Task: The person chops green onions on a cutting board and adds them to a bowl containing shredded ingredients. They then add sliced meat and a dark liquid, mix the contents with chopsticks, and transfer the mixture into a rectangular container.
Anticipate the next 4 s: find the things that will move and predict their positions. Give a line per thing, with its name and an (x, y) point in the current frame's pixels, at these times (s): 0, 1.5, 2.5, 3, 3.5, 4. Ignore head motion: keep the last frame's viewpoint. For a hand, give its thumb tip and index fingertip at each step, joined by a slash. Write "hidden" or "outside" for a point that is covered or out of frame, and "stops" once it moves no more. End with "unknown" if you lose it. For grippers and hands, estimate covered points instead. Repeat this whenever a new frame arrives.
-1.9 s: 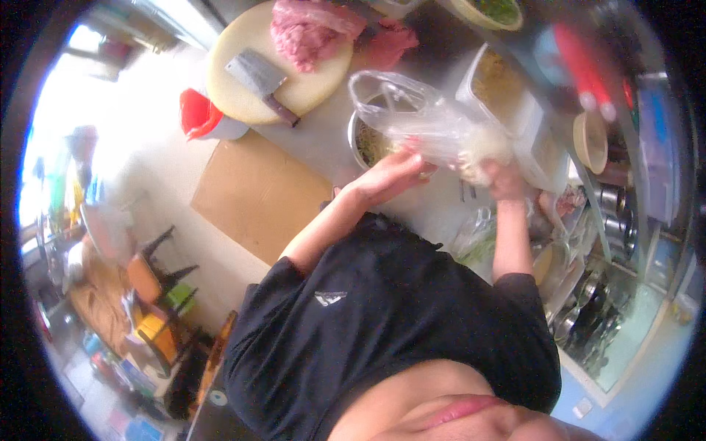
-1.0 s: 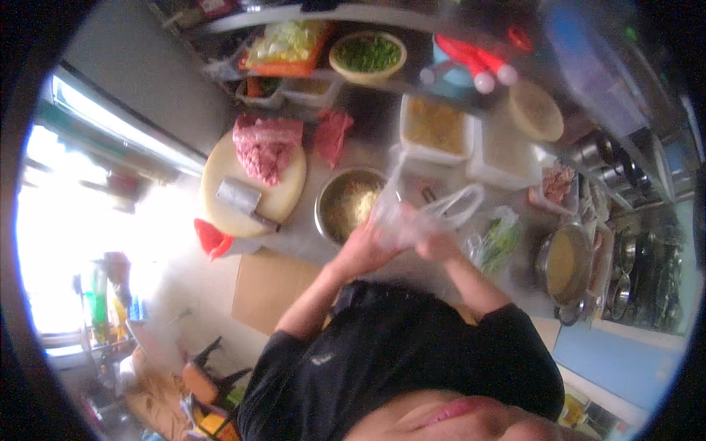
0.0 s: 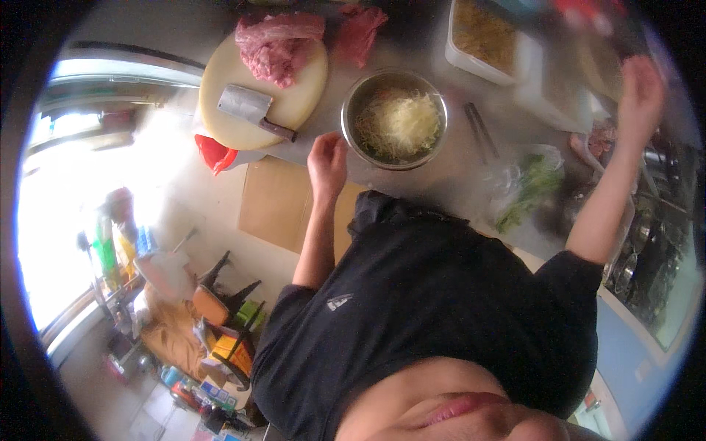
clear plastic bag of green herbs: (526, 187) (530, 185) (522, 201) (522, 200) (528, 205) (519, 201)
left hand: (341, 139)/(341, 136) (505, 190)/(505, 169) (485, 213)/(481, 207) (497, 202)/(496, 196) (527, 194)/(522, 183) (479, 213)/(481, 203)
right hand: (627, 63)/(634, 58) (514, 193)/(532, 192) (525, 213)/(526, 209) (510, 229)/(511, 224) (520, 217)/(519, 219) (537, 217)/(532, 209)

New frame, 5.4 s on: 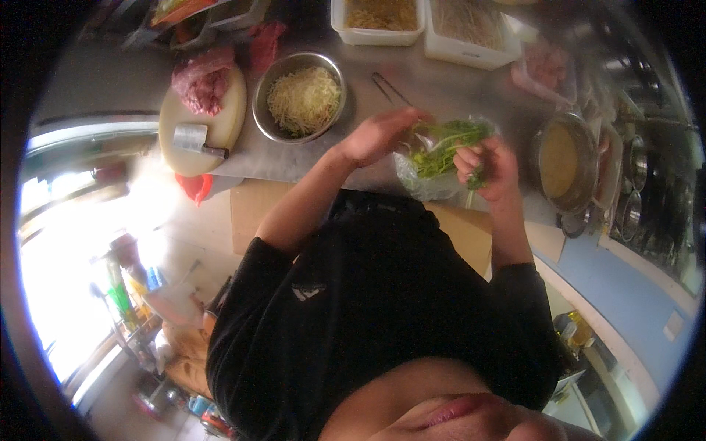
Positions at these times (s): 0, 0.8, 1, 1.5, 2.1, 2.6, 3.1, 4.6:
small bunch of green herbs: (469, 165) (237, 165) (187, 138) (153, 134) (195, 147) (202, 148) (212, 139) (217, 143)
cleaver with dark handle: (195, 139) (195, 139) (195, 139) (205, 135) (208, 153) (204, 161) (226, 142) hidden
left hand: (414, 117)/(428, 124) (228, 167)/(223, 147) (180, 142)/(181, 133) (147, 143)/(149, 139) (193, 160)/(191, 143) (186, 165)/(188, 159) (211, 156)/(209, 145) (206, 164)/(209, 150)
right hand: (485, 137)/(478, 150) (228, 155)/(231, 161) (182, 133)/(184, 137) (228, 152)/(223, 135) (202, 192)/(211, 192) (206, 196)/(215, 197) (222, 188)/(231, 188) (214, 187)/(222, 186)

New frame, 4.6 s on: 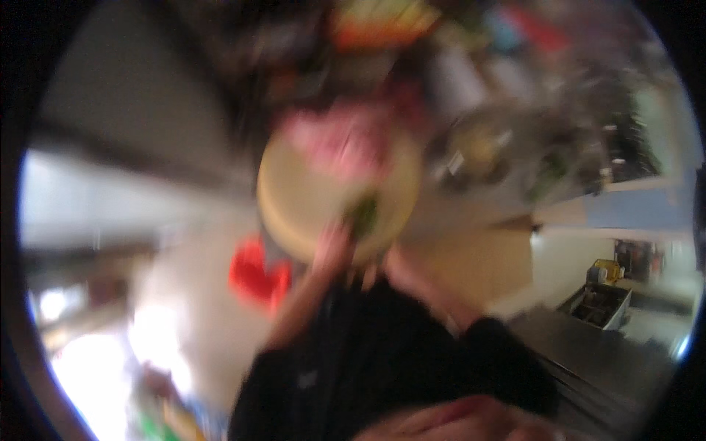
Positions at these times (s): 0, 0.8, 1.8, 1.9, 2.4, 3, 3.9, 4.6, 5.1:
small bunch of green herbs: (362, 215) (352, 213) (347, 213) (347, 212) (346, 214) (355, 214) (367, 212) (474, 153) (484, 162)
cleaver with dark handle: hidden (354, 225) (343, 230) (345, 231) (354, 238) (348, 237) (402, 221) (509, 187) (406, 212)
left hand: (350, 243)/(348, 226) (341, 241)/(335, 224) (334, 236)/(328, 229) (331, 234)/(326, 229) (332, 238)/(322, 228) (336, 241)/(330, 232) (355, 218)/(339, 199) (472, 138)/(472, 131) (495, 121)/(489, 113)
right hand: (388, 261)/(392, 259) (375, 257)/(382, 249) (367, 258)/(373, 250) (370, 256)/(376, 250) (377, 257)/(384, 252) (379, 263)/(386, 253) (409, 250)/(411, 253) (493, 227)/(491, 226) (411, 230)/(410, 222)

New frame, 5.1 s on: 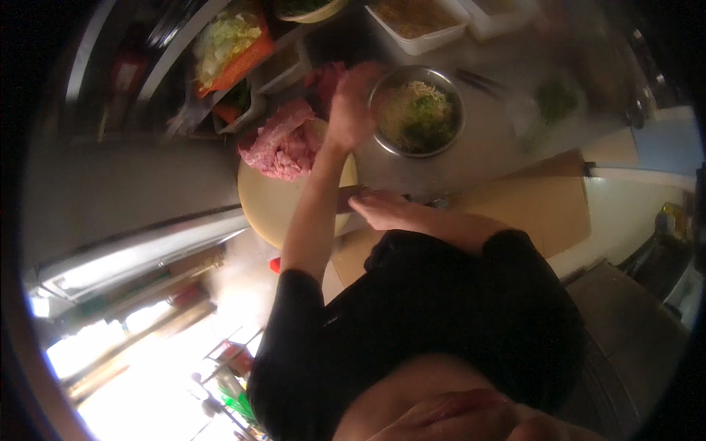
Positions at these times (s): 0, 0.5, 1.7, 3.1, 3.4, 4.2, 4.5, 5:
clear plastic bag of green herbs: (552, 107) (552, 107) (344, 100) hidden hidden hidden hidden hidden
cleaver with dark handle: (344, 201) (304, 210) stops
round metal bowl of reddish-brown pieces: hidden hidden hidden hidden hidden (510, 103) (468, 92) (450, 73)
left hand: (374, 83)/(369, 75) (341, 136)/(345, 132) (391, 120)/(367, 114) (418, 117)/(414, 118) (493, 127)/(481, 119) (480, 116)/(457, 108) (450, 106)/(433, 123) (450, 91)/(428, 83)
right hand: (367, 213)/(365, 205) (385, 200)/(381, 193) (362, 19)/(360, 33) unknown

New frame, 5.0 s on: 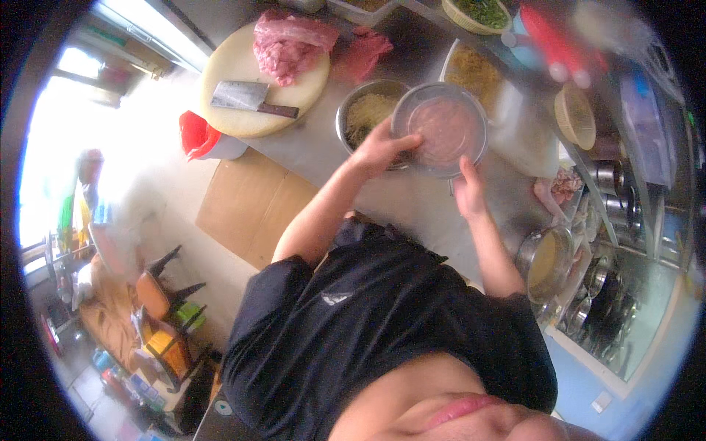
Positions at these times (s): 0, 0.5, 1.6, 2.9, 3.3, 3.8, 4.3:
round metal bowl of reddish-brown pieces: (439, 129) (436, 138) (440, 119) (441, 98) (440, 94) (446, 95) (428, 119)
left hand: (423, 136)/(418, 117) (414, 127)/(391, 132) (417, 112)/(397, 118) (406, 91)/(396, 94) (409, 88)/(396, 87) (432, 71)/(410, 72) (404, 109)/(402, 108)
right hand: (474, 149)/(474, 132) (463, 143)/(460, 127) (461, 128)/(471, 115) (463, 109)/(471, 101) (465, 107)/(476, 101) (472, 112)/(456, 95) (454, 137)/(444, 130)

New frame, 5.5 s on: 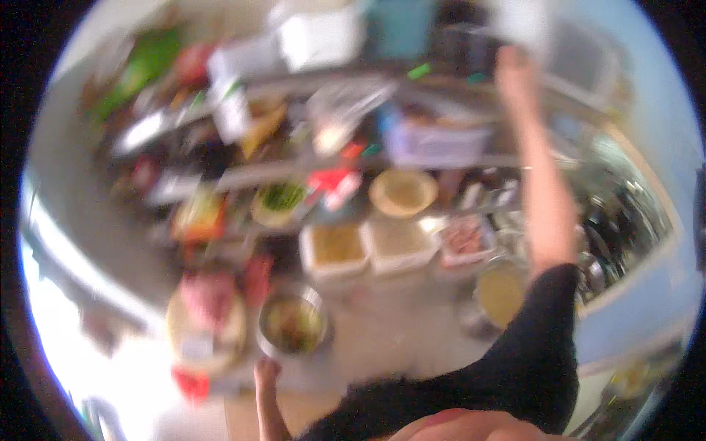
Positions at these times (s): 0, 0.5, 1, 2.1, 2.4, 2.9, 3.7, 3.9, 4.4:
steel mixing bowl of shredded ingredients: (293, 324) (295, 320) (303, 323) (383, 299) (390, 297) (417, 290) (451, 256) (465, 237) (468, 232)
squeeze bottle of reddish-brown sauce: (450, 185) (450, 185) (450, 185) (474, 292) (489, 306) (487, 245) (443, 182) stops
left hand: (272, 356)/(276, 359) (275, 350)/(277, 349) (280, 357)/(282, 349) (358, 321)/(357, 314) (366, 320)/(367, 313) (390, 324)/(390, 323) (413, 284)/(414, 284) (434, 258)/(433, 256) (443, 250)/(441, 246)
right hand: (501, 53)/(511, 64) (468, 268)/(475, 250) (446, 184)/(472, 173) (503, 305)/(482, 274) (511, 317)/(499, 286) (486, 243)/(474, 239) (499, 188)/(502, 191) (493, 187)/(491, 187) (494, 191)/(491, 189)

